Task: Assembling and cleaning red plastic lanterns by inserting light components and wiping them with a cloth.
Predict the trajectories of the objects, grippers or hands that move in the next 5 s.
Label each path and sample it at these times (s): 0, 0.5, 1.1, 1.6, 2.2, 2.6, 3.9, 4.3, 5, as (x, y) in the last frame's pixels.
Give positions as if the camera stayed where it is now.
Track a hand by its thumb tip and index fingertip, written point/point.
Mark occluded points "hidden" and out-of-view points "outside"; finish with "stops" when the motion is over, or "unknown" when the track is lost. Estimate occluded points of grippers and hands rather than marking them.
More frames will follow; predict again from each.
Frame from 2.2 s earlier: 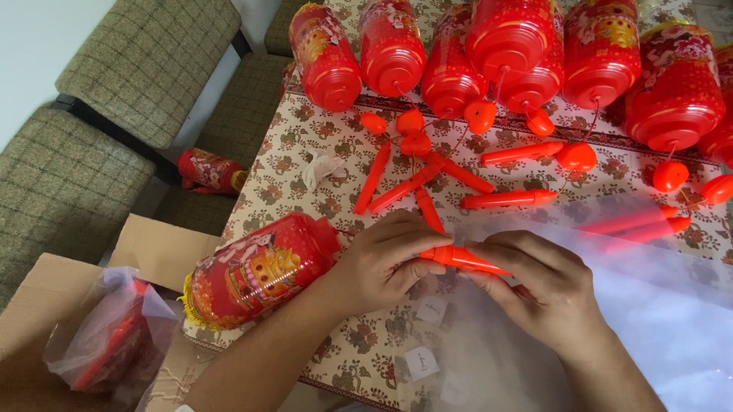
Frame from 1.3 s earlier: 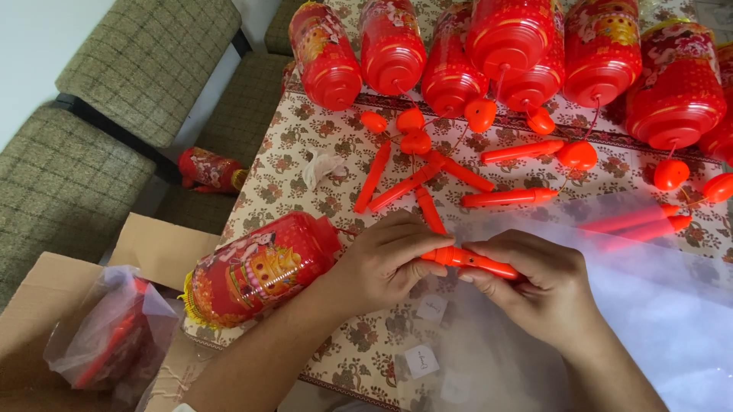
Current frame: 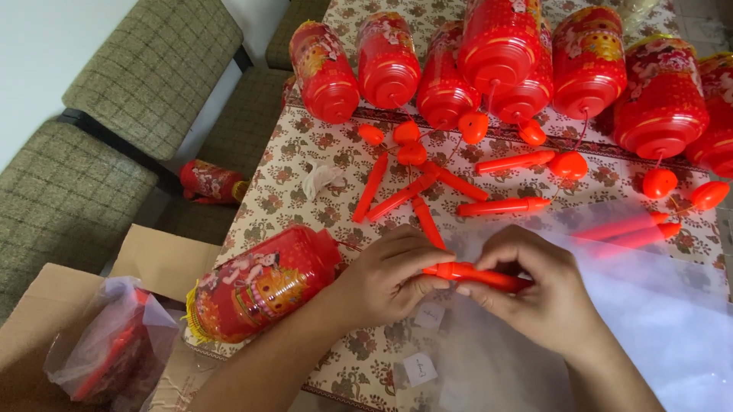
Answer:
red plastic lantern handle stick: (476, 276) (462, 277) (473, 285) (462, 272) (464, 259) (471, 262) (458, 262) (465, 266) (468, 268)
left hand: (450, 285)/(456, 259) (442, 277)/(452, 257) (450, 286)/(462, 268) (441, 276)/(456, 258) (433, 261)/(438, 237) (434, 264)/(434, 249) (432, 264)/(431, 254) (436, 271)/(437, 259) (438, 273)/(439, 256)
right hand: (461, 287)/(482, 273) (463, 274)/(457, 298) (468, 268)/(465, 284) (475, 264)/(460, 268) (473, 269)/(472, 252) (469, 274)/(465, 251) (453, 270)/(454, 246) (454, 279)/(454, 251) (459, 276)/(453, 251)

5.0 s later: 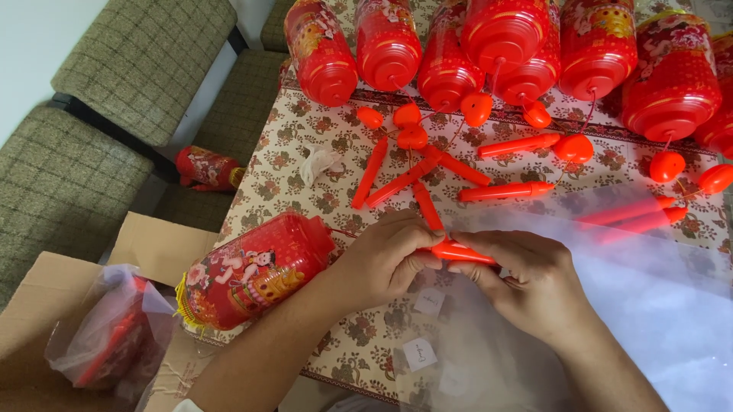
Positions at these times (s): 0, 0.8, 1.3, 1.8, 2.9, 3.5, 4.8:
red plastic lantern handle stick: (470, 254) (442, 260) (432, 251) (432, 251) (482, 248) (465, 238) (440, 236)
small white wiping cloth: (320, 164) (320, 164) (315, 165) (323, 163) (460, 238) (442, 242) (456, 243)
left hand: (439, 259)/(440, 242) (398, 239)/(391, 231) (306, 200)/(300, 194) (305, 186)/(308, 173) (435, 252)/(443, 226) (429, 240)/(440, 231) (437, 241)/(439, 224)
right hand: (460, 263)/(454, 237) (441, 270)/(436, 240) (445, 208)/(438, 201) (335, 171)/(323, 152) (474, 243)/(478, 230) (444, 255)/(438, 237) (440, 248)/(450, 226)

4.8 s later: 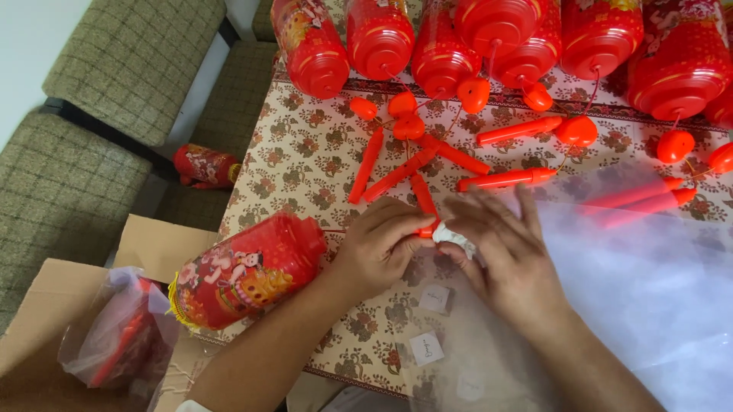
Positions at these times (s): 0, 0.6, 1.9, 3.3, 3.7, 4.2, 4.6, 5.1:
red plastic lantern handle stick: (435, 231) (434, 228) (438, 231) (461, 224) (454, 215) (448, 209) (460, 210) (469, 214)
small white wiping cloth: (454, 237) (451, 234) (461, 239) (502, 229) (511, 225) (512, 212) (511, 207) (521, 205)
red lantern with yellow fringe: (247, 270) (248, 268) (250, 267) (249, 260) (246, 255) (246, 255) (246, 255) (249, 265)
left hand: (434, 236)/(435, 219) (424, 232)/(427, 216) (426, 231)/(425, 221) (410, 223)/(416, 214) (400, 216)/(404, 201) (397, 215)/(398, 200) (415, 222)/(413, 205) (422, 235)/(417, 216)
right hand: (437, 244)/(445, 221) (449, 246)/(451, 221) (460, 245)/(456, 222) (486, 237)/(488, 212) (501, 229)/(502, 204) (506, 218)/(504, 191) (516, 207)/(492, 180) (531, 211)/(506, 193)

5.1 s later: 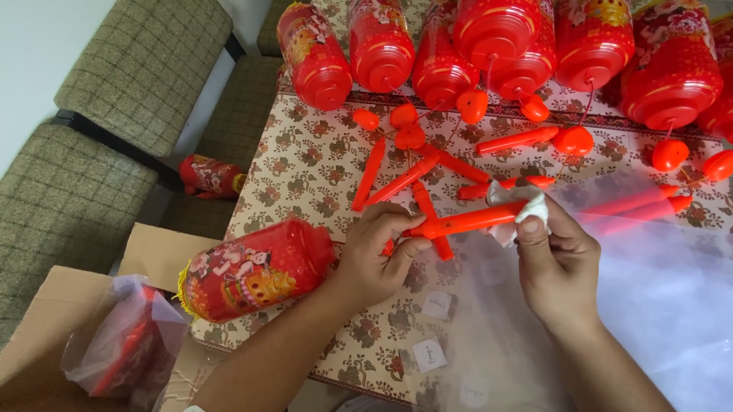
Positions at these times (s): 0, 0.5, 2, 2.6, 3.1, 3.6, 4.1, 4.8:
red plastic lantern handle stick: (470, 220) (483, 224) (482, 230) (454, 249) (456, 248) (443, 256) (456, 245) (456, 226)
small white wiping cloth: (520, 211) (475, 228) (539, 208) (469, 253) (467, 251) (459, 260) (470, 247) (479, 219)
left hand: (424, 241)/(420, 222) (437, 258)/(428, 240) (429, 247)/(433, 229) (412, 242)/(439, 234) (411, 242)/(430, 241) (441, 257)/(443, 259) (432, 241)/(427, 239) (402, 220)/(417, 224)
right hand: (530, 217)/(505, 200) (482, 244)/(459, 237) (564, 224)/(521, 230) (484, 262)/(462, 256) (473, 263)/(457, 232) (458, 271)/(451, 250) (473, 256)/(463, 234) (488, 240)/(485, 212)

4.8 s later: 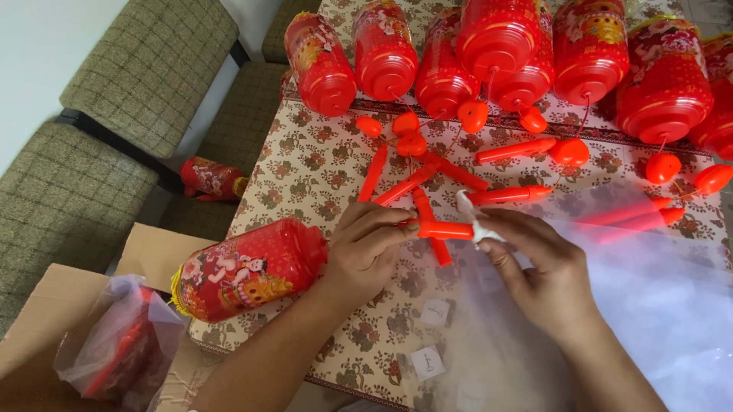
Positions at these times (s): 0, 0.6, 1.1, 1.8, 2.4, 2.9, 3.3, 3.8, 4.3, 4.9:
red plastic lantern handle stick: (456, 231) (443, 241) (440, 237) (442, 238) (446, 247) (432, 243) (430, 243) (430, 243) (443, 240) (447, 246)
small white wiping cloth: (478, 224) (460, 245) (459, 242) (462, 239) (446, 235) (451, 232) (451, 229) (447, 237) (459, 236) (467, 244)
left hand: (403, 224)/(417, 228) (426, 240)/(427, 240) (424, 240)/(422, 227) (419, 240)/(418, 224) (437, 258)/(432, 236) (432, 251)/(430, 236) (424, 245)/(428, 235) (427, 247)/(427, 239) (419, 243)/(415, 236) (434, 253)/(434, 236)
right hand: (486, 245)/(483, 218) (477, 255)/(462, 232) (468, 257)/(459, 230) (463, 254)/(465, 229) (450, 260)/(442, 241) (450, 260)/(446, 244) (457, 258)/(448, 244) (452, 269)/(460, 258) (468, 255)/(469, 230) (464, 266)/(470, 236)

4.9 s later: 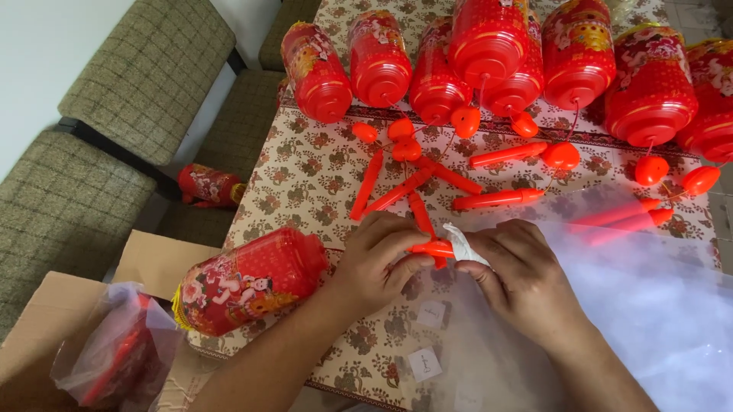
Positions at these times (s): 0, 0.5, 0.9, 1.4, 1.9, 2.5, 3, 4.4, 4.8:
red plastic lantern handle stick: (442, 248) (431, 258) (437, 260) (437, 258) (436, 254) (440, 252) (439, 248) (427, 247) (440, 247)
small white wiping cloth: (462, 246) (447, 255) (455, 254) (455, 252) (456, 250) (462, 248) (460, 246) (444, 247) (462, 245)
left hand: (429, 255)/(429, 239) (438, 270)/(432, 247) (439, 268)/(438, 249) (438, 265)/(440, 247) (433, 258)/(438, 242) (420, 254)/(414, 241) (415, 246)/(409, 243) (421, 254)/(430, 236) (419, 250)/(427, 238)
right hand: (459, 267)/(464, 238) (447, 268)/(449, 249) (452, 274)/(457, 249) (452, 272)/(459, 247) (452, 272)/(461, 247) (461, 269)/(468, 243) (460, 263)/(465, 239) (443, 261)/(450, 239) (464, 263)/(467, 236)

